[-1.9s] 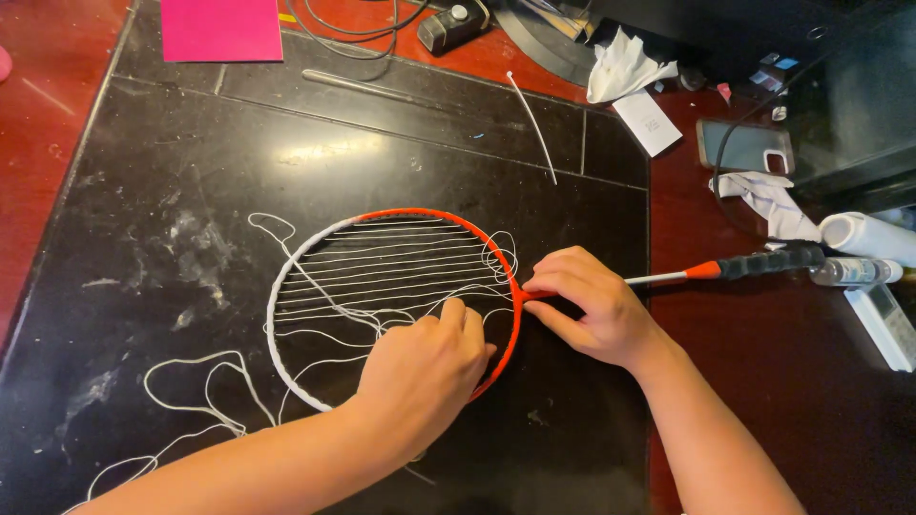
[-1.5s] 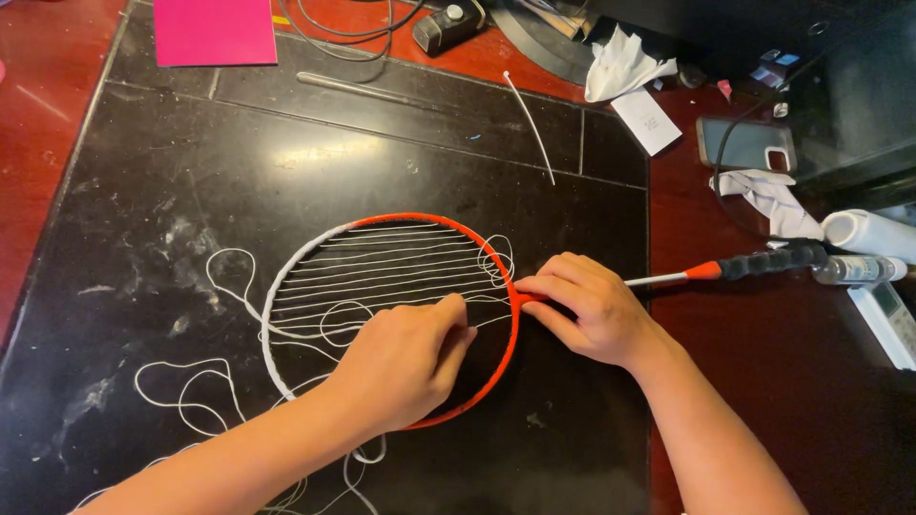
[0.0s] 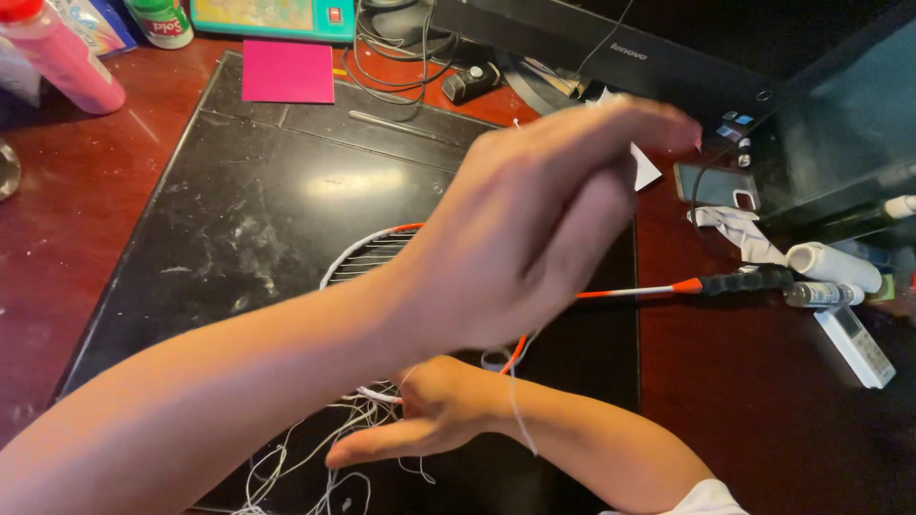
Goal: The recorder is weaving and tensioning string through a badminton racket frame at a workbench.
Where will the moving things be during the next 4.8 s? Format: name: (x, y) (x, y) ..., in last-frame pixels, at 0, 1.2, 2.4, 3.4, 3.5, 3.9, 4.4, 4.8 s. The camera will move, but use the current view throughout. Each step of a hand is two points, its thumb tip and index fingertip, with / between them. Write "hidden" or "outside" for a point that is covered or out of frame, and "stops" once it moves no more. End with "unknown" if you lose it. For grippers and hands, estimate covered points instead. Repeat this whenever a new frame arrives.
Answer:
orange and white badminton racket: (518, 348) (522, 302) (522, 302) (539, 313) stops
long white racket string: (358, 415) (583, 311) (522, 259) (490, 251) (486, 252) (486, 253) (492, 252) (500, 253)
left hand: (594, 186)/(652, 143) (338, 236)/(348, 187) (329, 302)/(331, 306) (274, 350)/(273, 331) (274, 349)/(272, 332) (273, 351)/(272, 335) (278, 354)/(274, 335) (263, 329)/(258, 328)
right hand: (352, 465)/(317, 369) (626, 242)/(626, 190) (459, 263)/(466, 248) (351, 345)/(336, 337) (351, 345)/(336, 337) (350, 346)/(335, 337) (337, 347)/(321, 333) (330, 344)/(320, 329)

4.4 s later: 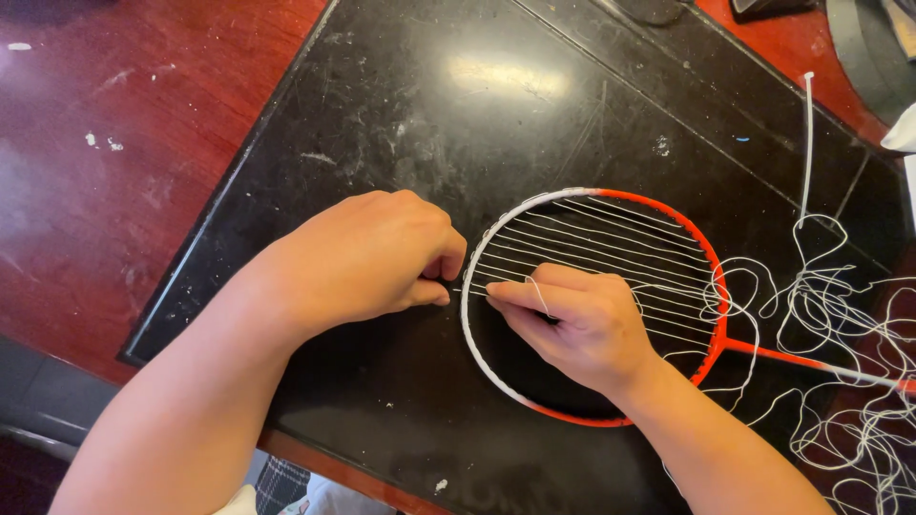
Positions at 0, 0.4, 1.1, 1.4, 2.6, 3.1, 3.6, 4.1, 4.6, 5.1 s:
long white racket string: (806, 308) (831, 322) (871, 336) (866, 335) (861, 352) (849, 341) (843, 342) (815, 335) (833, 347) (814, 338)
left hand: (439, 299)/(440, 273) (433, 265)/(426, 259) (452, 220)/(439, 197) (453, 285)/(447, 261) (474, 281)/(480, 262) (458, 295)/(446, 280) (451, 276)/(446, 263) (134, 44)/(116, 42) (458, 279)/(468, 243) (425, 260)/(419, 252)
right hand: (500, 311)/(492, 292) (495, 307)/(494, 289) (495, 319)/(498, 302) (501, 302)/(514, 279) (498, 297)/(507, 287) (495, 295)/(505, 284) (495, 300)/(504, 284) (496, 293)/(504, 282) (499, 295)/(510, 284) (497, 310)/(519, 257)

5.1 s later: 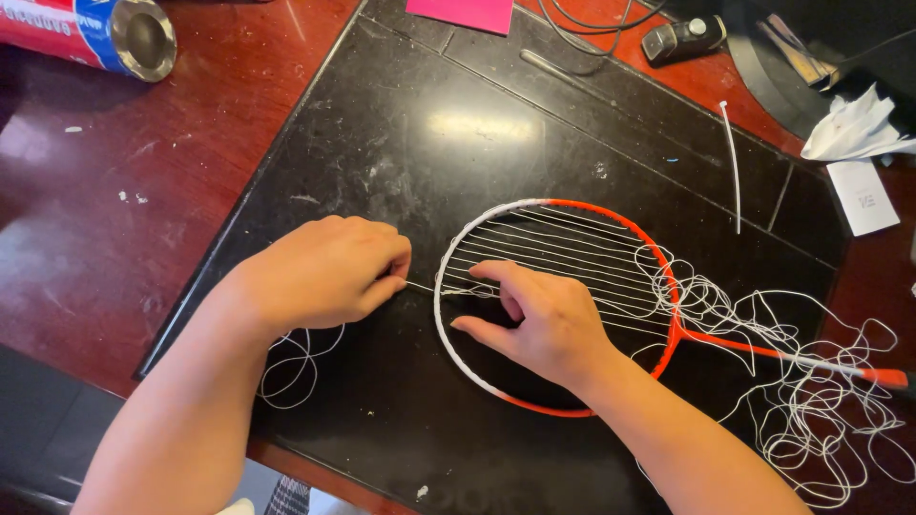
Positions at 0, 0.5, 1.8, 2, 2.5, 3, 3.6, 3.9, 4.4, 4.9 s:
long white racket string: (723, 318) (716, 317) (726, 320) (726, 320) (726, 318) (725, 316) (733, 319) (735, 333) (750, 345) (745, 342)
left hand: (396, 284)/(391, 278) (338, 267)/(326, 264) (457, 299)/(456, 290) (456, 300)/(456, 289) (465, 291)/(455, 276) (459, 293)/(457, 272) (444, 291)/(437, 287) (448, 288)/(439, 282) (424, 306)/(414, 292) (332, 280)/(316, 274)
right hand: (462, 324)/(476, 275) (477, 308)/(487, 298) (494, 290)/(486, 275) (493, 290)/(488, 277) (497, 284)/(490, 279) (495, 292)/(495, 294) (589, 250)/(588, 262) (609, 227)/(598, 238) (610, 224)/(598, 236) (529, 262)/(528, 269)

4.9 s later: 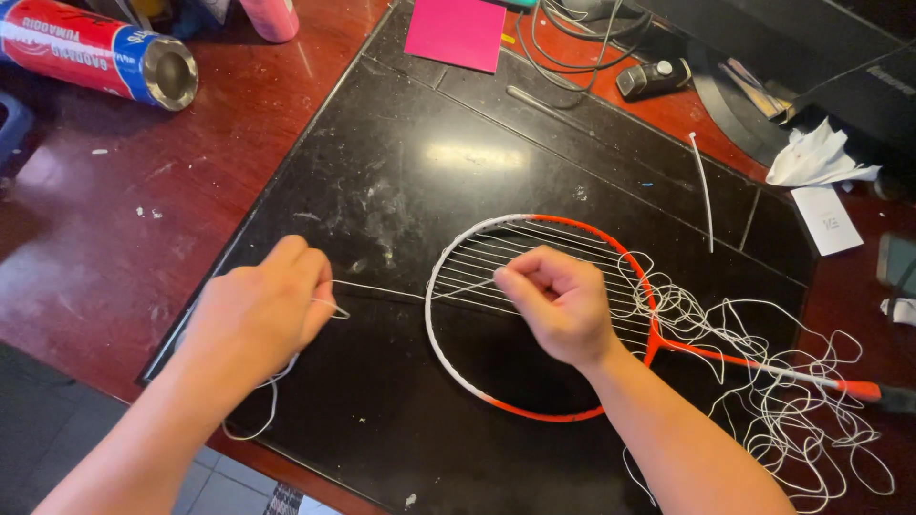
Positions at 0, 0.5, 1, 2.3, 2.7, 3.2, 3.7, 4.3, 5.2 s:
long white racket string: (708, 340) (669, 343) (659, 341) (639, 334) (626, 322) (635, 324) (632, 326) stops
left hand: (329, 292)/(314, 287) (71, 308)/(64, 322) (195, 428)/(198, 304) (365, 300)/(350, 300) (207, 280)/(194, 290) (33, 343)/(47, 355) (401, 314)/(385, 307) (324, 313)/(298, 319) (186, 291)/(171, 302)
right hand: (512, 273)/(512, 280) (462, 311)/(470, 311) (459, 309)/(467, 306) (459, 309)/(463, 307) (455, 311)/(465, 309) (459, 315)/(471, 311) (457, 316)/(469, 310) (490, 311)/(506, 324) (464, 313)/(486, 323)

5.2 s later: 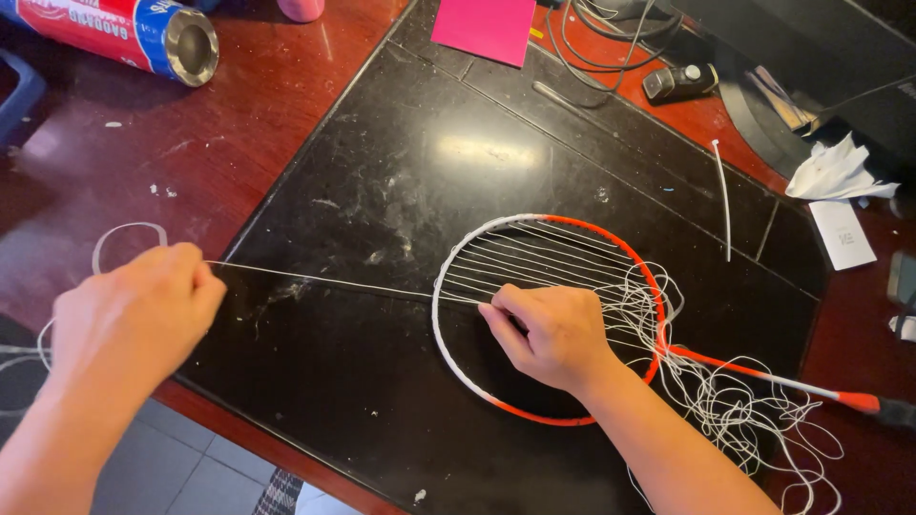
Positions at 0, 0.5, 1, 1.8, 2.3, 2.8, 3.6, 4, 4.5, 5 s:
long white racket string: (651, 329) (635, 327) (638, 329) (637, 330) (639, 327) (634, 328) (634, 331) (634, 330) (636, 324) (634, 321)
left hand: (205, 271)/(189, 282) (181, 266)/(155, 250) (420, 305)/(409, 296) (144, 271)/(134, 274) unknown
right hand: (485, 309)/(507, 320) (478, 312)/(493, 317) (473, 316)/(477, 300) (488, 307)/(489, 303) (484, 311)/(494, 311) (479, 311)/(485, 308) (475, 314)/(474, 304) (476, 307)/(477, 300) stops

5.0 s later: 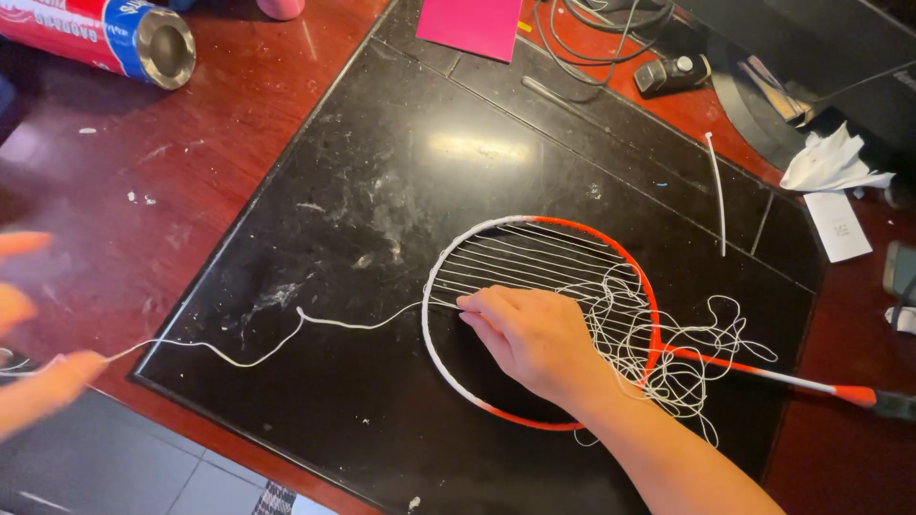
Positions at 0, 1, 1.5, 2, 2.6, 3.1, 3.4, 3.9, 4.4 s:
left hand: (134, 388)/(102, 282) (416, 314)/(409, 308) (193, 267)/(188, 265) (61, 295)/(43, 266) (409, 320)/(404, 314) (47, 308)/(44, 320) (16, 316)/(26, 324) (411, 336)/(421, 305) (387, 304)/(380, 303)
right hand: (466, 321)/(469, 310) (465, 331)/(464, 319) (467, 329)/(477, 327) (469, 337)/(478, 328) (467, 331)/(474, 324) (463, 331)/(471, 324) (465, 333)/(471, 323) (461, 334)/(464, 316) (460, 336)/(461, 317)

